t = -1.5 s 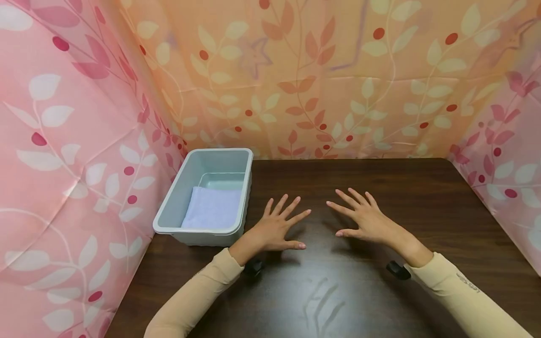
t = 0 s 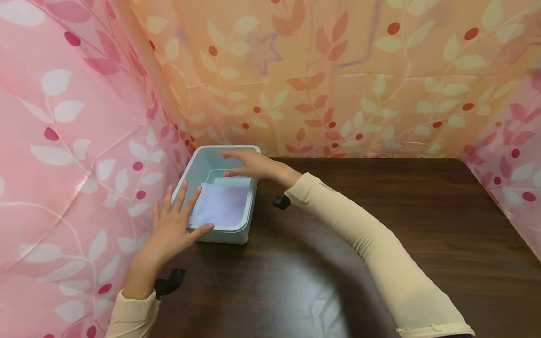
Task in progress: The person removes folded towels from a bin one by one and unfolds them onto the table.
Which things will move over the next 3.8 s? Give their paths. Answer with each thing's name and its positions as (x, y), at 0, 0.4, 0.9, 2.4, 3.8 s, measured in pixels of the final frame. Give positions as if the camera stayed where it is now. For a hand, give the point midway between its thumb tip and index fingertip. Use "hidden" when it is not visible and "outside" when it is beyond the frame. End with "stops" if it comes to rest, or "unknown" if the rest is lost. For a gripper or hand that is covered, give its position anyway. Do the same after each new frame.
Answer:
lavender towel: (222, 206) (222, 206) (222, 206) (213, 206) (213, 200)
left hand: (204, 207) (185, 208) (175, 207) stops
right hand: (219, 163) (207, 160) (199, 161) (196, 179) (192, 172)

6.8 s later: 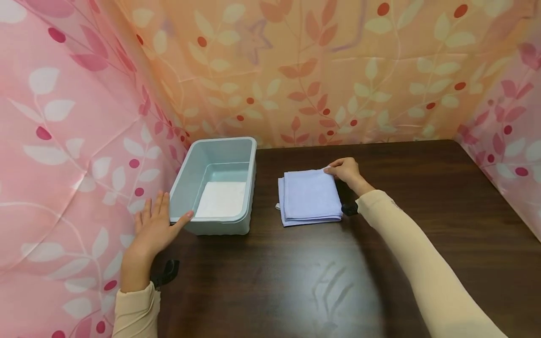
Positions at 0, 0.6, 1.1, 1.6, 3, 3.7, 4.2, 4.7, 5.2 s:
lavender towel: (310, 196) (311, 196) (311, 196) (311, 196) (311, 196) (312, 197) (326, 197) (338, 197) (339, 197)
right hand: (326, 169) (327, 162) (287, 193) (284, 215) (296, 198) (330, 186) (371, 183) (401, 200) (403, 213)

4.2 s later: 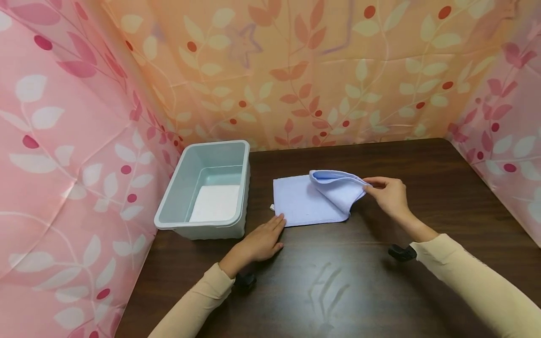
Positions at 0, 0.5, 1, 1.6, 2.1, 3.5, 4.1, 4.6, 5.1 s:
lavender towel: (320, 198) (331, 198) stops
left hand: (283, 234) (283, 234) (283, 233) (289, 229) (287, 229) (266, 240) (270, 241) (285, 242) (287, 241)
right hand: (364, 183) (394, 199) (396, 212) (374, 204) (373, 205) (273, 227) (277, 214) (281, 201) (288, 182)

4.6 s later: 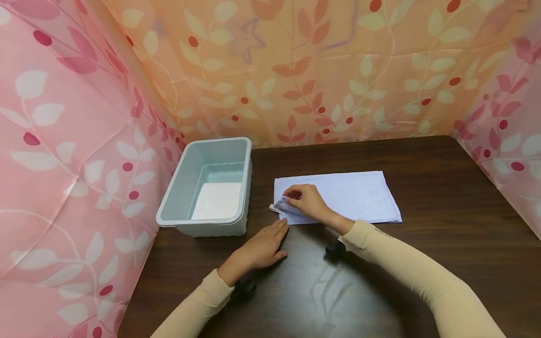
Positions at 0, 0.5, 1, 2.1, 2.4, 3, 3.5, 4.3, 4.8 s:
right hand: (283, 199) (291, 180) (298, 161) (301, 158) (302, 159) (321, 154) (378, 181) (390, 184) (381, 155)

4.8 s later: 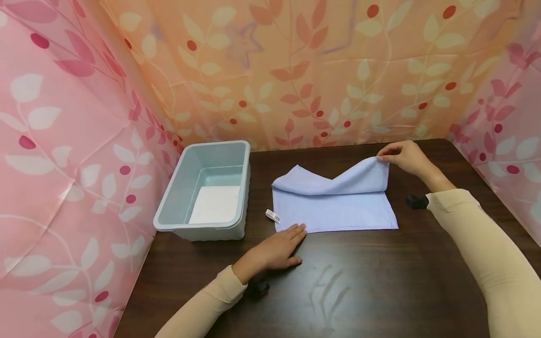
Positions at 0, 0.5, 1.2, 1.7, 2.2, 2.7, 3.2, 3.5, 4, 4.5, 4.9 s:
right hand: (379, 158) (368, 152) (367, 164) (329, 150) (299, 163) (297, 165) (285, 152) (281, 155) (298, 151) (346, 168) (345, 173)

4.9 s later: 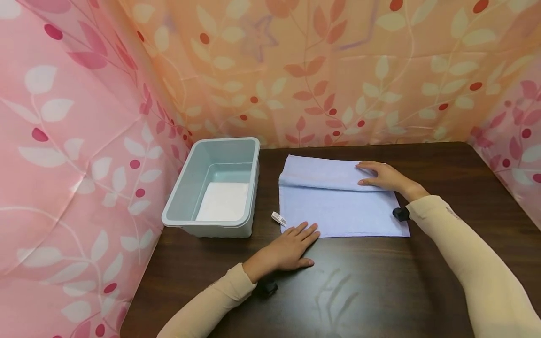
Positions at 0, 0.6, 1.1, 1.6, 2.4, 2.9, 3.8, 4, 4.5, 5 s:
lavender towel: (339, 196) (340, 205) (339, 203) (333, 201) (327, 199) stops
left hand: (317, 249) (311, 265) (312, 259) unknown
right hand: (357, 175) (355, 173) (343, 170) (328, 174) (317, 169) (264, 148) (192, 161) (195, 168) (195, 170) (198, 175)

